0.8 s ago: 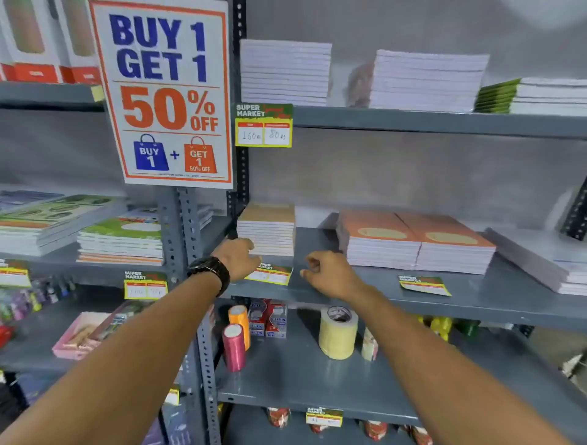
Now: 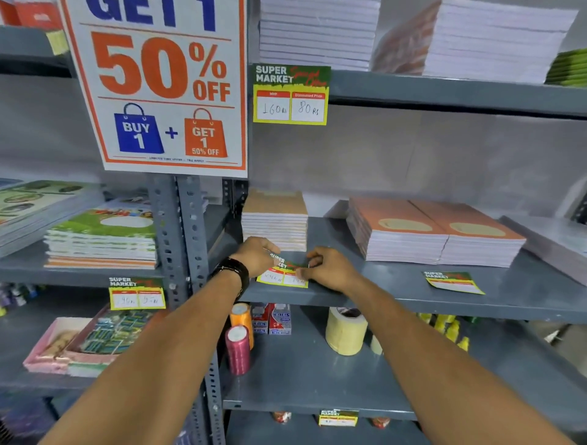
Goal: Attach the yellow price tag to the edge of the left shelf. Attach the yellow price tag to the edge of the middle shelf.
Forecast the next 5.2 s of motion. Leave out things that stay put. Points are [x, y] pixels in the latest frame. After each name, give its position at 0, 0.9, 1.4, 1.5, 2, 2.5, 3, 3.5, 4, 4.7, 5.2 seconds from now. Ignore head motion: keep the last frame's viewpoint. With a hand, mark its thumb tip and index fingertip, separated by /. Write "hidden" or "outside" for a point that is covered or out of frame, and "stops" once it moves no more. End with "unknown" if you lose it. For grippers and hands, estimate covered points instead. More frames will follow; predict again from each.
yellow and green price tag: [283, 273] [286, 307] [278, 306] stops
yellow and green price tag: [453, 282] [453, 282] [453, 282] [453, 282] [453, 282] [453, 282] [453, 282] [453, 282] [451, 281] [469, 279] [485, 316]
left hand: [274, 264]/[279, 256] [275, 296]/[274, 297] [272, 297]/[271, 296] [273, 295]/[271, 295] [271, 294]/[268, 293] [269, 294]/[263, 294] [271, 298]/[263, 288] [289, 298]/[267, 293] [404, 290]/[387, 275] [468, 272]/[452, 260] [480, 308]/[479, 305]
right hand: [296, 273]/[305, 261] [295, 303]/[293, 299] [294, 302]/[297, 298] [294, 301]/[298, 298] [297, 300]/[306, 296] [287, 297]/[301, 292] [289, 294]/[299, 285] [312, 299]/[309, 288] [466, 276]/[462, 267] [474, 278]/[488, 279] [496, 315]/[490, 311]

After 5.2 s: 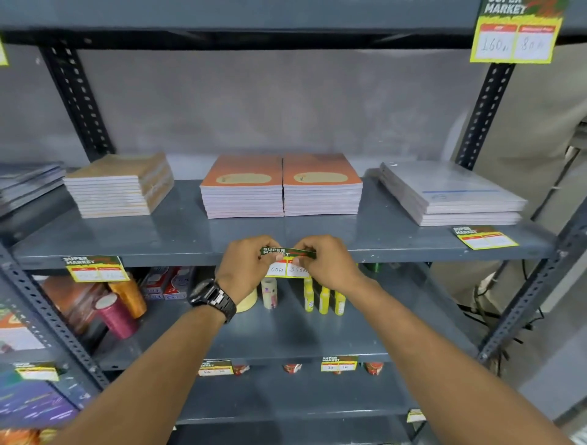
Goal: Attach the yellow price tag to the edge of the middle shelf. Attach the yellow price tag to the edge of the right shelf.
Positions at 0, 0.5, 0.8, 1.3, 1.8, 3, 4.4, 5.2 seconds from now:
yellow and green price tag: [287, 261] [282, 262] [282, 261] [278, 261] [285, 261] [316, 262] stops
yellow and green price tag: [484, 238] [484, 238] [484, 238] [484, 238] [484, 238] [483, 238] [484, 264] [482, 263]
left hand: [279, 254]/[280, 252] [276, 257]/[275, 253] [275, 256]/[274, 250] [274, 254]/[272, 247] [288, 259]/[278, 243] [471, 226]/[472, 219] [477, 254]/[476, 250] [474, 251]/[469, 245]
right hand: [297, 260]/[292, 257] [295, 260]/[292, 257] [297, 260]/[297, 256] [286, 264]/[293, 251] [291, 260]/[295, 249] [490, 229]/[494, 222] [493, 255]/[491, 253] [486, 261]/[497, 251]

